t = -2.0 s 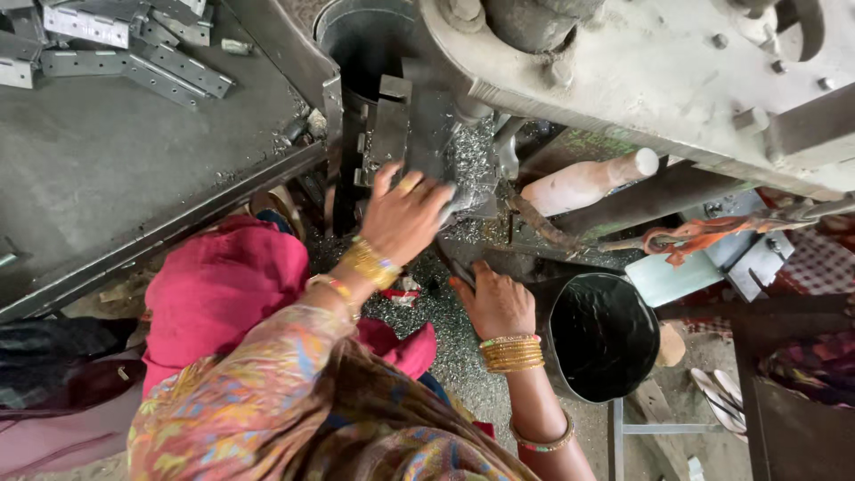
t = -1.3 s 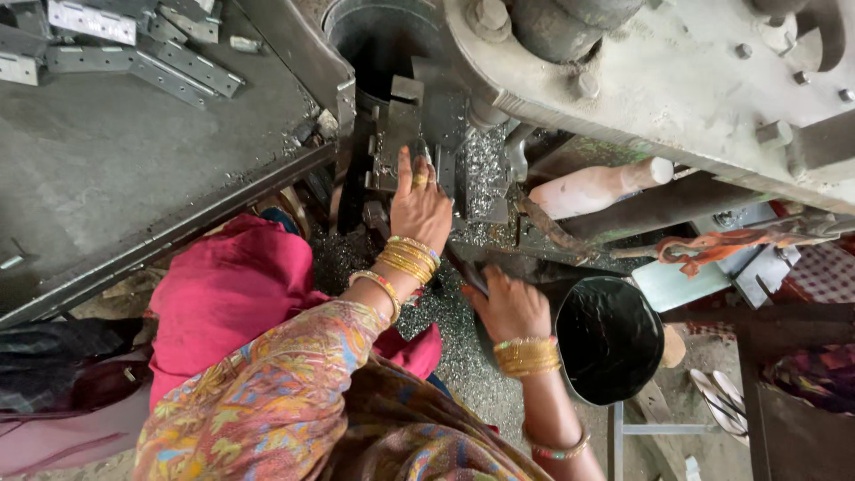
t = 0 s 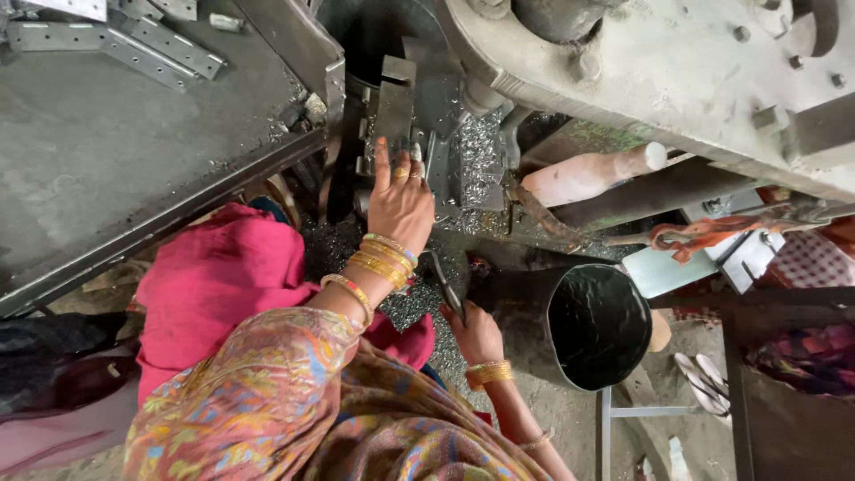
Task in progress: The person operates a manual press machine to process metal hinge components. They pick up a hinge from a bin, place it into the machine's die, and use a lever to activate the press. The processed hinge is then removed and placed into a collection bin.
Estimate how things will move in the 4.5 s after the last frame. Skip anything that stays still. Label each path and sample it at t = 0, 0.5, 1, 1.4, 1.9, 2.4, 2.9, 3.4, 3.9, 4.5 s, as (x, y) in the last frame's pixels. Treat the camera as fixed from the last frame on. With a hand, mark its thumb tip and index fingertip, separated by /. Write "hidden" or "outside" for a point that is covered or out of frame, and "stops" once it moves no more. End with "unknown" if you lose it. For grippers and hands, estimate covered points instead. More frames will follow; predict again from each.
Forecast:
metal press lever handle: (452, 298) (445, 298) (453, 289) (460, 305) (486, 315) (486, 315) (464, 317) (516, 322) (477, 300) (471, 315)
perforated steel hinge: (427, 155) (421, 146) (430, 130) (438, 132) (450, 135) stops
perforated steel hinge: hidden hidden hidden hidden hidden (194, 56) (73, 167) (415, 236) (448, 200) (448, 177)
left hand: (425, 198)/(417, 190) (420, 182)/(412, 179) (414, 182)/(412, 167) (408, 159)/(406, 144) (17, 211)/(16, 224) (202, 86)/(209, 84) (87, 210)/(71, 173) (412, 257)/(409, 220) (441, 215)/(437, 183) (445, 201)/(436, 198)
right hand: (451, 303)/(466, 314) (443, 312)/(462, 320) (443, 316)/(461, 319) (450, 320)/(465, 314) (499, 296)/(511, 290) (519, 306)/(530, 296) (471, 309)/(482, 292) (420, 291)/(427, 251) (470, 312)/(494, 285) (461, 318)/(479, 318)

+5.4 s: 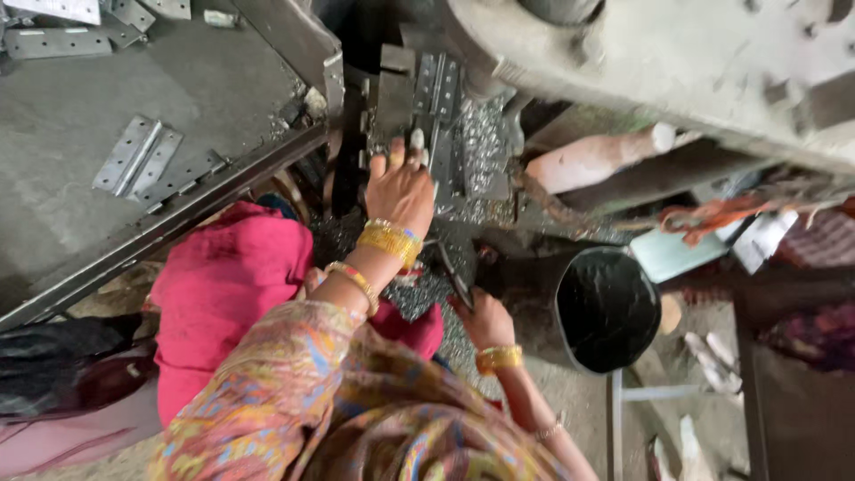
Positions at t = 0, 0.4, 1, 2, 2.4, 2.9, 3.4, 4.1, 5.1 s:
metal press lever handle: (458, 286) (459, 289) (469, 269) (462, 273) (466, 258) (460, 287) (452, 282) (466, 280) (464, 287)
perforated steel hinge: (432, 144) (430, 134) (441, 113) (436, 183) (428, 152) (435, 145) (427, 136) (428, 108) (430, 110)
left hand: (425, 178)/(422, 171) (431, 165)/(425, 148) (425, 161)/(425, 148) (430, 194)/(422, 191) (434, 191)/(411, 179) (435, 180)/(423, 162) (425, 174)/(421, 160) (419, 165)/(418, 150) (159, 171)/(131, 157)
right hand: (459, 290)/(478, 296) (456, 292)/(474, 298) (457, 297)/(478, 302) (455, 270)/(479, 257) (458, 280)/(486, 267) (459, 288)/(480, 299) (463, 281)/(474, 294) (474, 269)/(487, 293) (469, 299)/(474, 315)

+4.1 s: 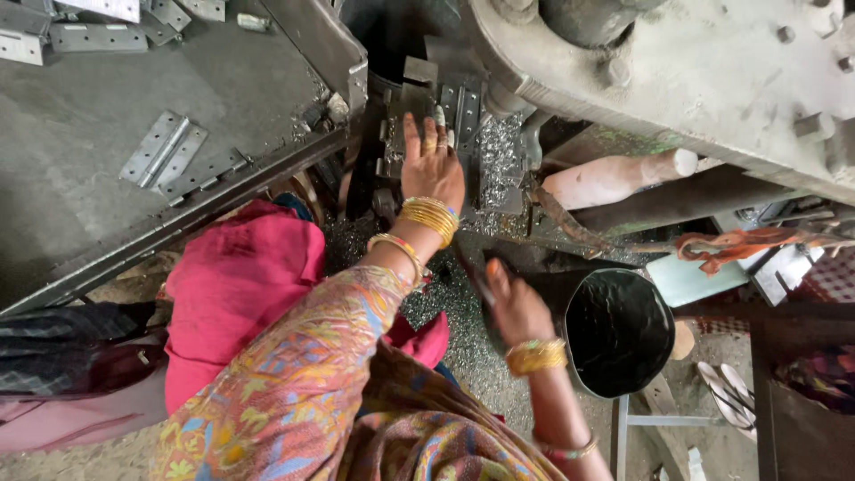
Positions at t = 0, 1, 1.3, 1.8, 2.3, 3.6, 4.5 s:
perforated steel hinge: (163, 151) (179, 159) (198, 140) (454, 186) (466, 163) (455, 147) (469, 125)
left hand: (442, 170)/(442, 156) (193, 162)/(167, 147) (204, 152)/(183, 126) (466, 209)/(448, 189) (464, 188)/(456, 175) (440, 187)/(437, 183) (443, 174)/(446, 145)
right hand: (489, 276)/(500, 302) (482, 306)/(485, 323) (480, 306)/(500, 309) (467, 297)/(493, 285) (476, 299)/(497, 301) (467, 307)/(483, 317) (476, 298)/(493, 297)

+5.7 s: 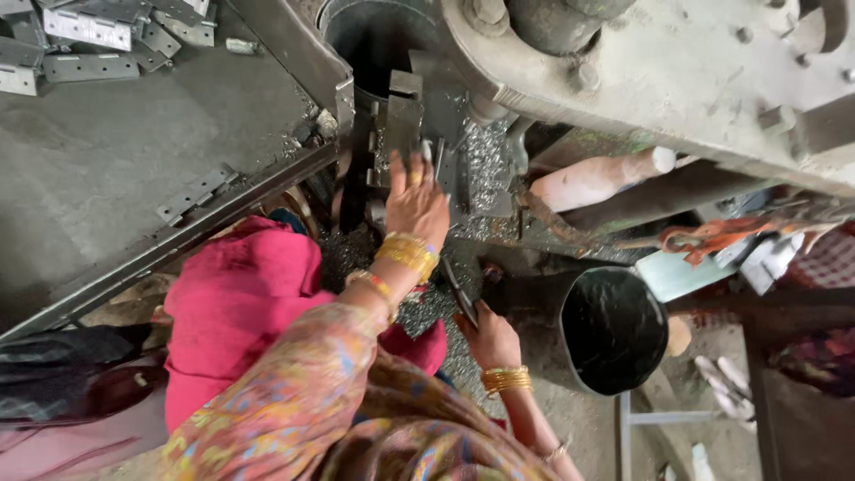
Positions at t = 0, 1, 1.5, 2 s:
metal press lever handle: (464, 302) (464, 293) (476, 308) (519, 290)
perforated steel hinge: (440, 163) (443, 132) (435, 146) (435, 146)
left hand: (443, 198)/(429, 179) (426, 182)/(433, 160) (385, 175)/(388, 157) (77, 181)/(76, 173)
right hand: (458, 306)/(478, 306) (455, 306)/(474, 307) (471, 310)/(483, 300) (557, 277)/(563, 273)

